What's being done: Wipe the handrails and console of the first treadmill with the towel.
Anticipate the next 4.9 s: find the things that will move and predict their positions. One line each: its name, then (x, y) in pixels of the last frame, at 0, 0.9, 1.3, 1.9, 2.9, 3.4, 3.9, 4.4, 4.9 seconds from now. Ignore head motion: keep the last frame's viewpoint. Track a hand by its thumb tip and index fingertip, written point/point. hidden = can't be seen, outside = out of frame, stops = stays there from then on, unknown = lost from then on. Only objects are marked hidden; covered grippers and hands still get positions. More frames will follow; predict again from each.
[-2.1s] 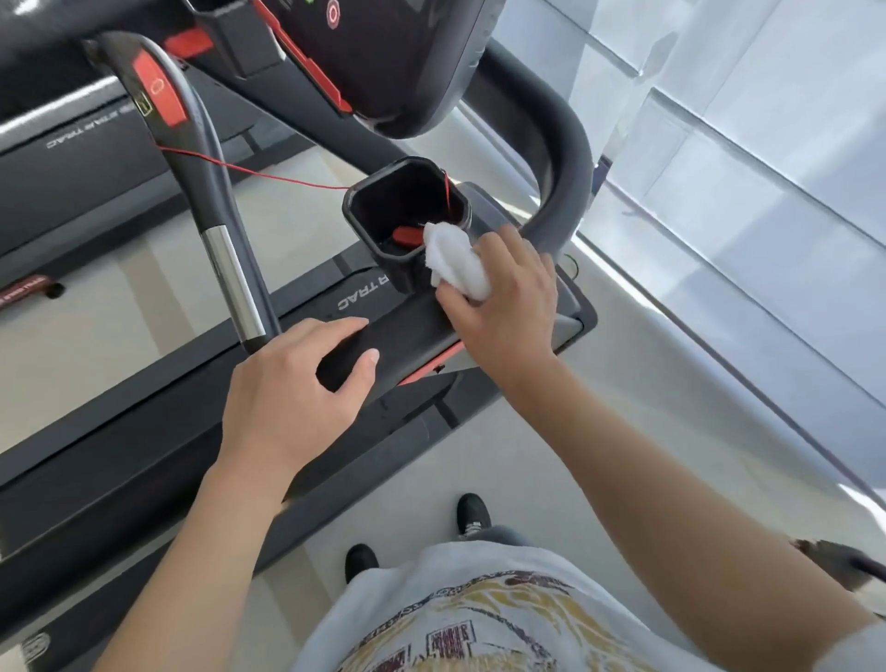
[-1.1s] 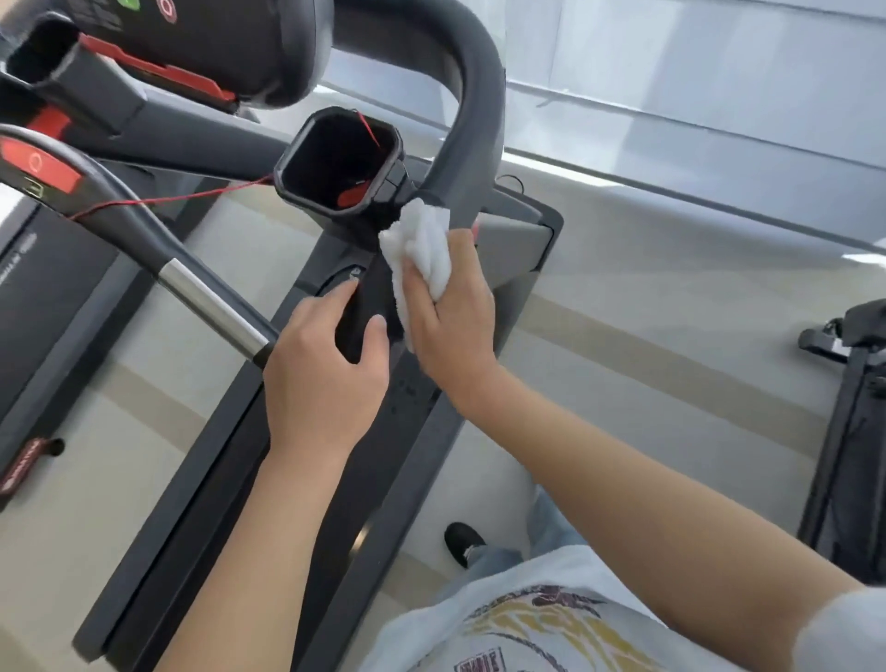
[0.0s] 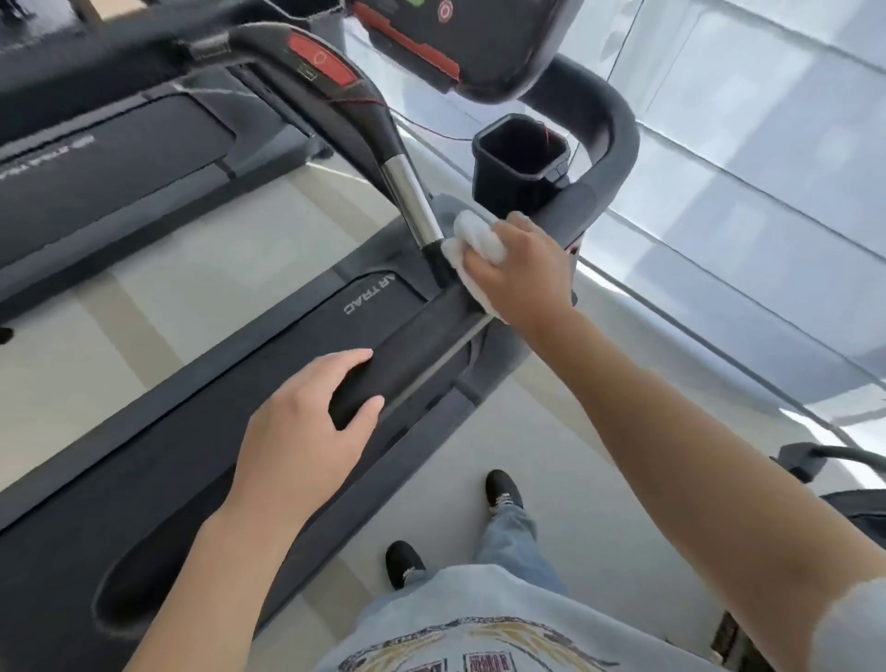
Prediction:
white towel: (473, 249) (179, 467) (358, 335) (523, 215) (481, 168) (542, 149) (510, 114) (531, 151) (500, 149)
left hand: (375, 398)/(368, 351) (222, 538)/(185, 511) (342, 416)/(320, 387) (506, 271)/(491, 256) (530, 202)/(516, 229) (524, 207)/(513, 241) (528, 194)/(523, 228) (523, 197)/(525, 228) (522, 198)/(522, 231)
right hand: (461, 246)/(499, 269) (189, 470)/(234, 464) (344, 344)/(401, 337) (506, 217)/(555, 213) (487, 179)/(490, 160) (535, 148)/(561, 134) (508, 99)/(529, 101) (535, 152)/(548, 145) (505, 159)/(521, 150)

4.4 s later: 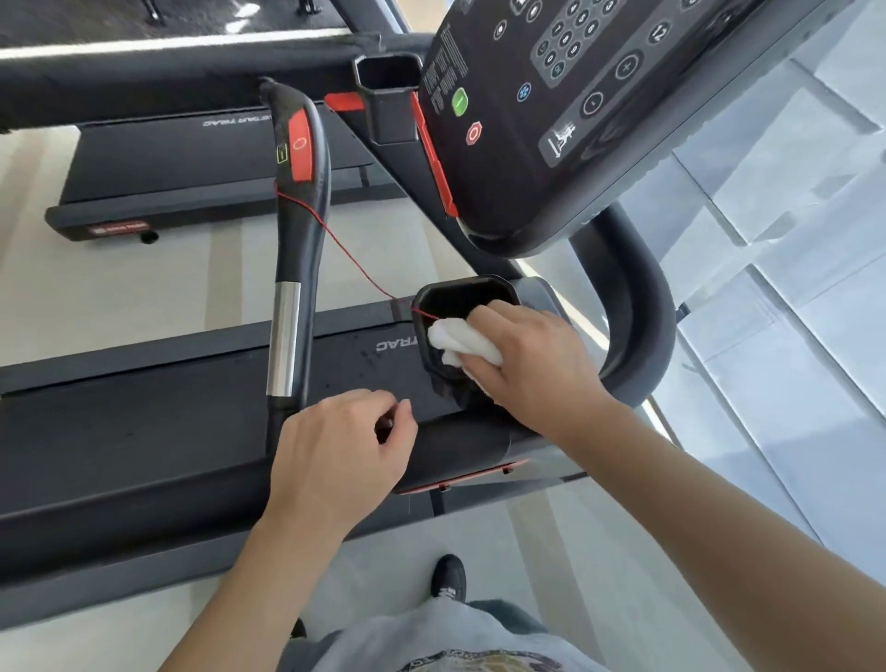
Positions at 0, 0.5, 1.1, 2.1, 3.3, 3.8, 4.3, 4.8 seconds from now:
white towel: (462, 342) (427, 323) (375, 380) (261, 399) (253, 306) (253, 270) (242, 399) (273, 211)
left hand: (399, 403)/(379, 443) (397, 403)/(382, 440) (320, 449)/(341, 437) (183, 414)/(210, 413) (222, 415)/(242, 399) (191, 398)/(199, 412) (185, 398)/(204, 378) (259, 264)/(247, 227)
right hand: (466, 347)/(493, 344) (432, 334)/(452, 335) (372, 385)/(390, 367) (247, 400)/(281, 389) (244, 299)/(276, 295) (245, 253)/(282, 259) (235, 387)/(258, 372) (268, 209)/(282, 196)

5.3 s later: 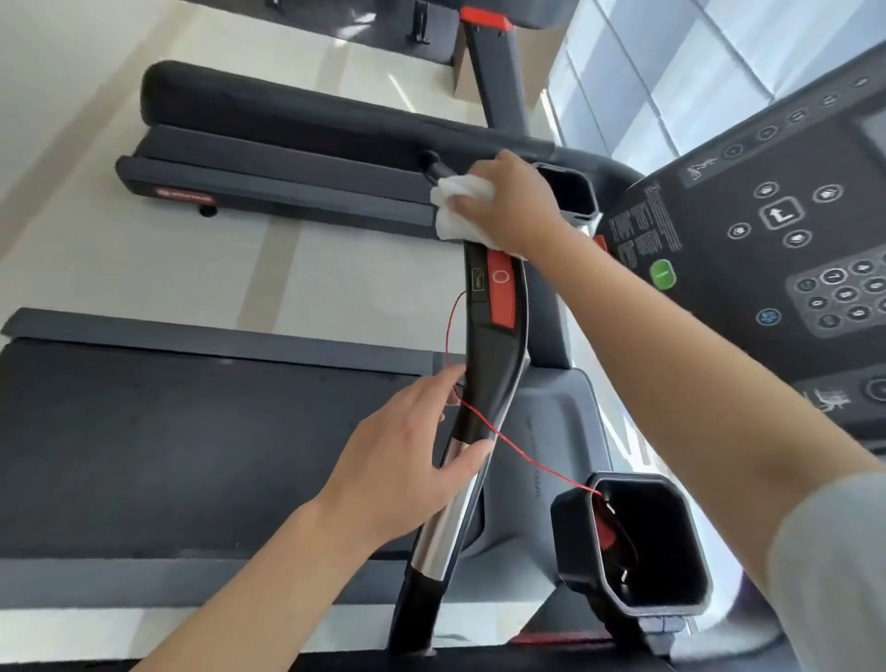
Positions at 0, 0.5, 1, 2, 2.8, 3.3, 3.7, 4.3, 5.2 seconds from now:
white towel: (461, 206) (484, 324) (463, 193) (518, 246) (510, 261) (483, 435) (342, 638) outside (193, 651)
left hand: (485, 438)/(474, 365) (484, 436)/(469, 362) (485, 438)/(466, 366) (486, 451)/(472, 377) (475, 465)/(473, 400) (371, 575)/(391, 512) outside/(254, 669) outside outside
right hand: (450, 197)/(468, 195) (475, 320)/(502, 329) (454, 178)/(471, 189) (530, 241)/(538, 268) (518, 251)/(528, 265) (461, 427)/(501, 422) (322, 643)/(360, 670) (213, 643)/outside (176, 650)/outside

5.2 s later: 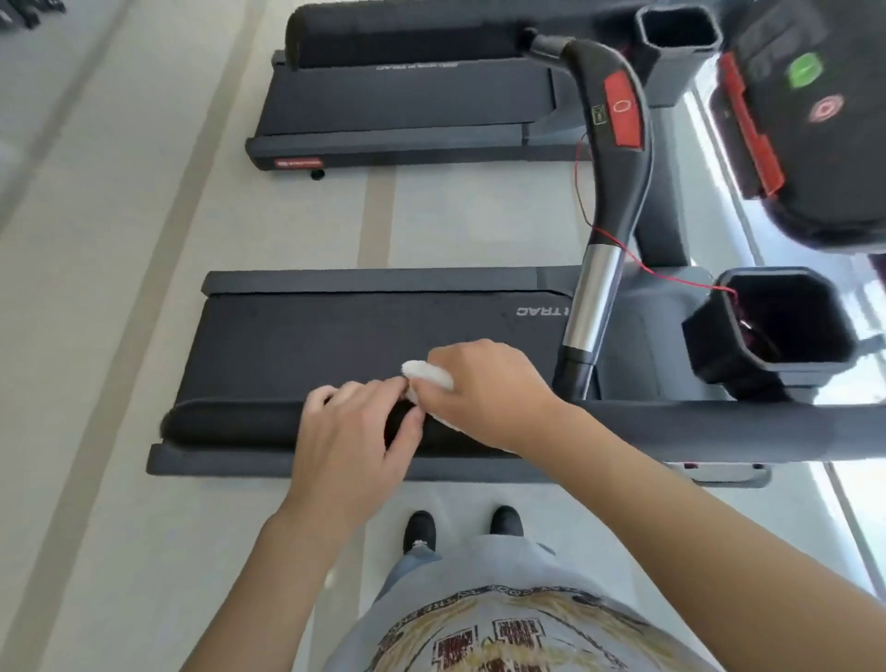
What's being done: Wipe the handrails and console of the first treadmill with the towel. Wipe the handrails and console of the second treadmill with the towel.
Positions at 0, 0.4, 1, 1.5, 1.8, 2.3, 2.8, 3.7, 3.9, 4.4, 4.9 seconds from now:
white towel: (426, 377) (705, 394) (714, 426) (362, 409) (265, 397) (71, 526) outside outside outside outside outside
left hand: (410, 404)/(410, 405) (654, 446)/(661, 398) (557, 455)/(611, 413) (291, 454)/(328, 407) (210, 456)/(234, 394) (24, 552)/(52, 496) outside outside outside outside outside
right hand: (416, 376)/(454, 394) (708, 393)/(731, 413) (705, 436)/(714, 451) (352, 424)/(370, 436) (263, 409)/(278, 421) (65, 531)/(89, 548) outside outside outside outside outside

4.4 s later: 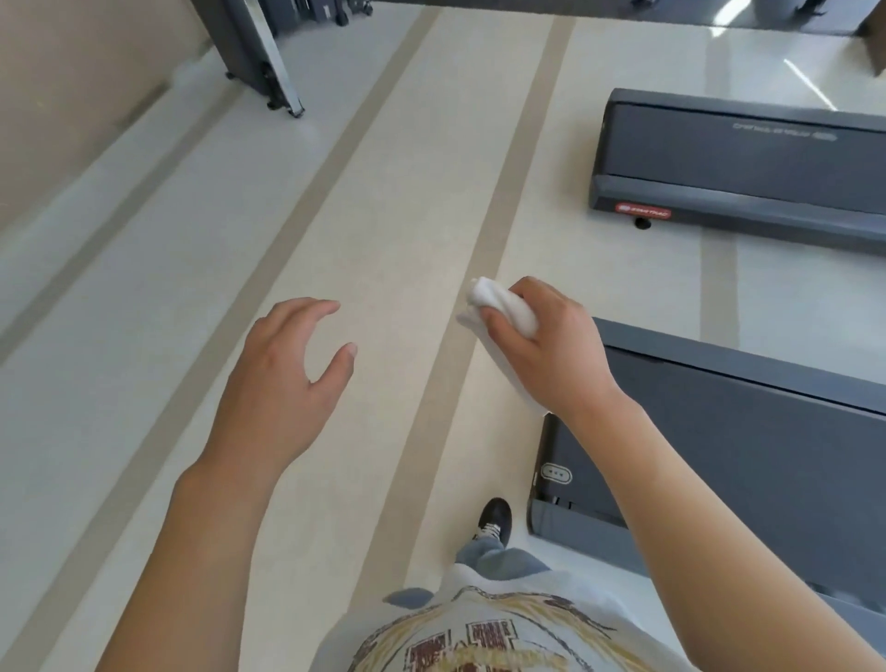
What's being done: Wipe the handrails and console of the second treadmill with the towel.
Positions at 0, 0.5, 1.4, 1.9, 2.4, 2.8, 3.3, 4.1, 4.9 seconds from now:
white towel: (498, 316) (521, 205) (509, 44) (655, 8) (787, 11) (863, 4) outside outside outside
left hand: (346, 346)/(337, 308) (396, 195)/(395, 171) (430, 37)/(435, 22) outside outside outside outside outside outside
right hand: (491, 306)/(516, 325) (517, 198)/(534, 218) (504, 40)/(513, 54) (649, 3)/(656, 13) (783, 3)/(785, 22) outside/(859, 15) outside outside outside

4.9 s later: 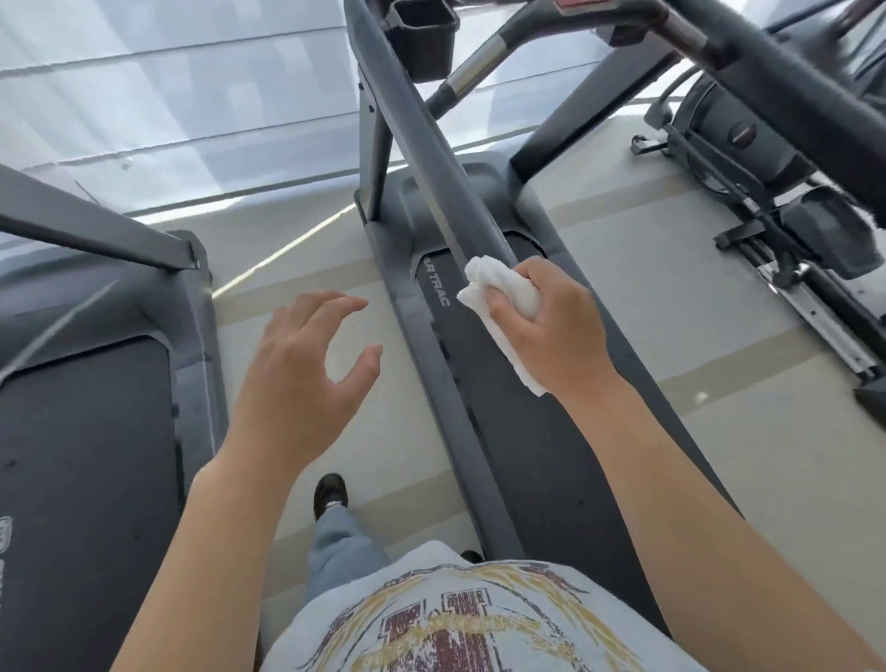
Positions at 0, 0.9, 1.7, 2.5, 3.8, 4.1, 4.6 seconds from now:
white towel: (498, 296) (493, 227) (460, 165) (475, 181) (533, 292) (530, 266) (515, 258)
left hand: (372, 349)/(363, 308) (386, 188)/(407, 172) (418, 136)/(435, 124) (438, 158)/(458, 163) (508, 219)/(506, 241) (507, 219)/(504, 240) (484, 220)/(504, 229)
right hand: (491, 285)/(510, 299) (496, 215)/(507, 243) (467, 159)/(473, 184) (482, 182)/(476, 199) (553, 296)/(531, 321) (550, 254)/(538, 285) (529, 252)/(519, 285)

